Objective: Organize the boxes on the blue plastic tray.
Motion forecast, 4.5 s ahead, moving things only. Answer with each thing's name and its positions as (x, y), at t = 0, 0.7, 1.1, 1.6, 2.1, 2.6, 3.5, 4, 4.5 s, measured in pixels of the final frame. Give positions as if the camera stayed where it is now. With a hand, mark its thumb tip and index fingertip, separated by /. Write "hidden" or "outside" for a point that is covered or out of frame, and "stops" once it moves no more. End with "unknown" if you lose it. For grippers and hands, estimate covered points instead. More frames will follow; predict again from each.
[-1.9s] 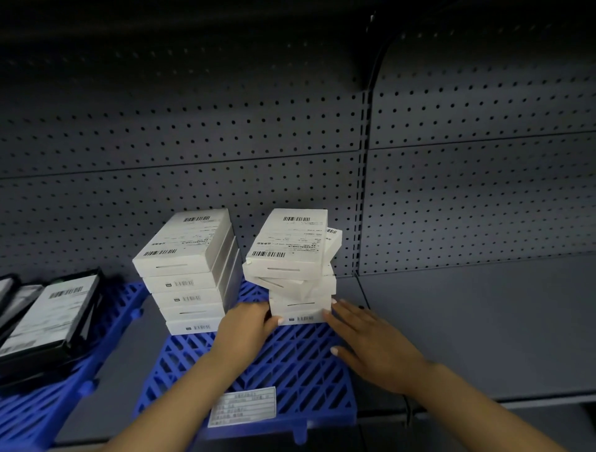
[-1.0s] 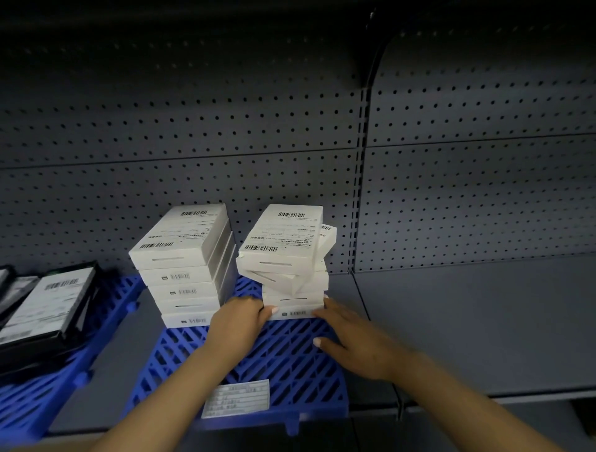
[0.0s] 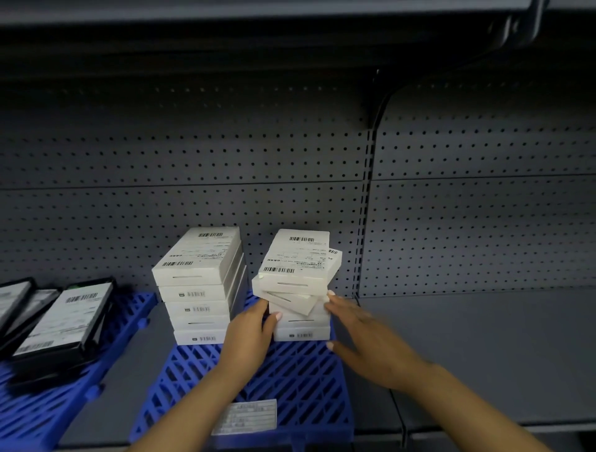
left hand: (278, 312)/(269, 324) (283, 313)/(271, 278) (287, 296)/(282, 277) (284, 294)/(279, 279) (280, 281)/(279, 252) (280, 283)/(282, 254) (287, 320)/(265, 281) (283, 307)/(283, 293) (289, 322)/(285, 307)
right hand: (326, 342)/(322, 296) (321, 344)/(310, 302) (330, 331)/(322, 286) (325, 323)/(319, 283) (328, 307)/(321, 260) (332, 309)/(326, 261) (326, 324)/(340, 285) (325, 307)/(329, 318) (321, 319)/(325, 319)

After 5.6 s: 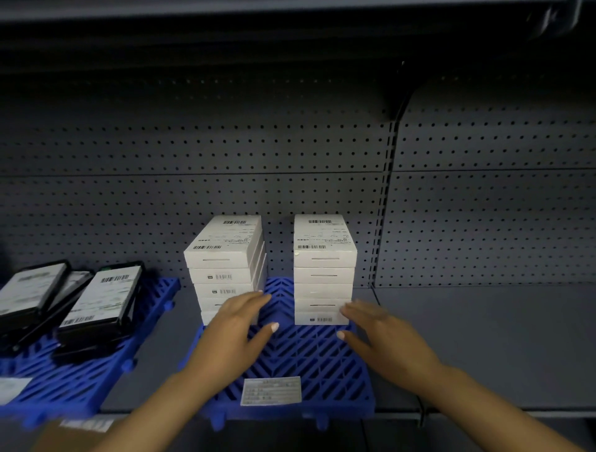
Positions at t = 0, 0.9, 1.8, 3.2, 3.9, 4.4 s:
stack of white boxes: (226, 265) (239, 270) (227, 267) (234, 270) stops
left hand: (279, 322)/(271, 289) (215, 316)/(218, 300) (216, 287)/(185, 231) (211, 275)/(201, 223) (94, 368)/(99, 325) (80, 356)/(89, 309)
right hand: (338, 329)/(336, 296) (248, 310)/(250, 304) (234, 275)/(244, 226) (232, 271)/(240, 227) (168, 364)/(170, 314) (101, 346)/(107, 297)

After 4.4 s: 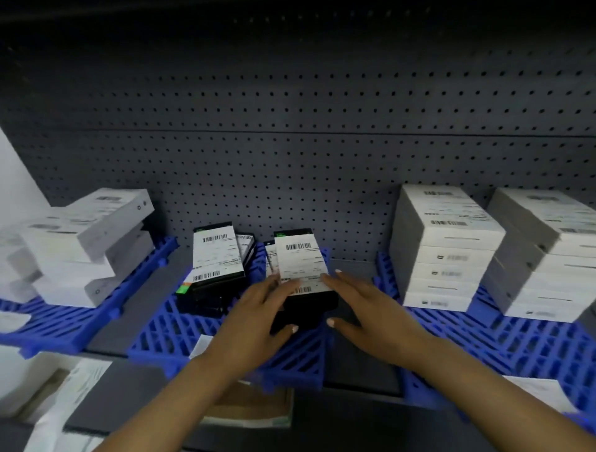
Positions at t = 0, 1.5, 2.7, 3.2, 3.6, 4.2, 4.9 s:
black box with white label: (303, 266) (297, 262) (302, 273) (313, 274) (294, 267) (288, 262) (298, 251)
left hand: (296, 326)/(299, 278) (297, 315)/(283, 256) (276, 297)/(290, 266) (277, 270)/(289, 267) (279, 283)/(289, 278) (283, 313)/(279, 257) (285, 302)/(282, 249)
right hand: (326, 320)/(322, 268) (315, 308)/(315, 270) (339, 311)/(320, 271) (354, 321)/(333, 273) (336, 322)/(315, 285) (300, 311)/(291, 277) (315, 306)/(312, 258)

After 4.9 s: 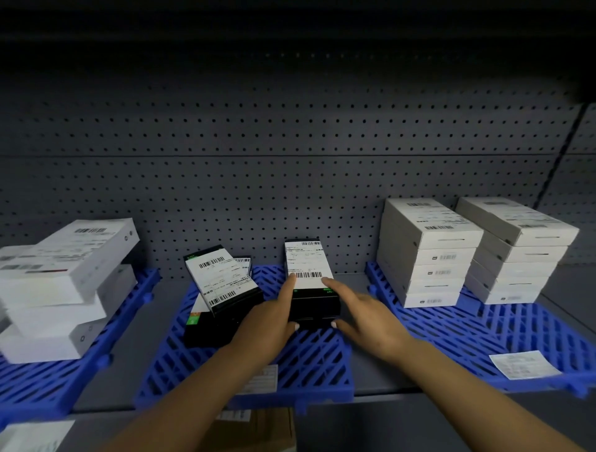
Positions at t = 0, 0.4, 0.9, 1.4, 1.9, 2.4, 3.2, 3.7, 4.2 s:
left hand: (300, 319)/(292, 266) (298, 310)/(293, 260) (297, 307)/(292, 258) (295, 306)/(296, 260) (296, 308)/(296, 258) (299, 299)/(298, 260) (300, 309)/(299, 261) (291, 308)/(294, 263) (289, 307)/(293, 261)
right hand: (330, 319)/(323, 272) (328, 313)/(320, 268) (329, 309)/(319, 263) (324, 308)/(318, 263) (319, 305)/(315, 263) (322, 296)/(316, 261) (325, 297)/(319, 261) (317, 310)/(314, 268) (315, 308)/(313, 267)

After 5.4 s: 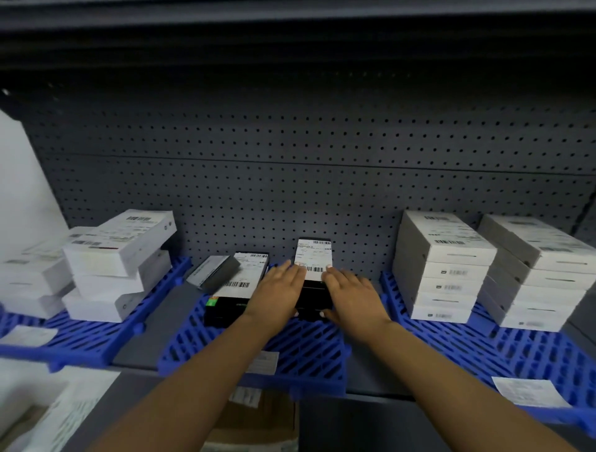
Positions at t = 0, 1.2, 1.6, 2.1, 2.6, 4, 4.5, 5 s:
black box with white label: (212, 273) (182, 266) (172, 268) (170, 261) (183, 261) (206, 262) (199, 274) (189, 266)
left hand: (297, 301)/(305, 258) (188, 309)/(203, 267) (196, 301)/(201, 263) (196, 293)/(216, 261) (196, 297)/(224, 276) (212, 274)/(221, 250) (212, 274)/(226, 257) (210, 306)/(222, 271)
right hand: (320, 307)/(322, 270) (235, 299)/(236, 258) (215, 312)/(228, 288) (222, 308)/(232, 289) (247, 306)/(239, 277) (273, 279)/(271, 261) (232, 313)/(229, 274) (220, 316)/(227, 276)

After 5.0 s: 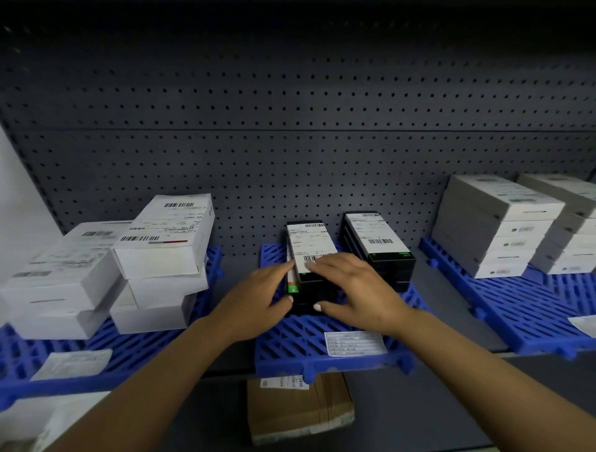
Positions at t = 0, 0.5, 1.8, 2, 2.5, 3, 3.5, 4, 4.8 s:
black box with white label: (312, 250) (309, 245) (301, 242) (304, 241) (313, 241) (313, 240) (313, 241) (301, 244) (296, 237)
black box with white label: (305, 309) (305, 309) (285, 293) (284, 283) (279, 274) (290, 291) (285, 283) (271, 276) (287, 295)
left hand: (293, 294)/(296, 254) (299, 306)/(291, 259) (300, 303)/(292, 277) (295, 307)/(293, 279) (282, 287)/(267, 268) (241, 316)/(260, 287) (280, 277)/(276, 258) (294, 303)/(286, 255) (280, 301)/(266, 240)
right hand: (314, 302)/(307, 259) (300, 312)/(307, 263) (294, 303)/(309, 253) (291, 302)/(312, 254) (306, 297)/(324, 252) (310, 295)/(327, 248) (303, 296)/(324, 250) (308, 308)/(307, 252) (306, 293)/(297, 246)

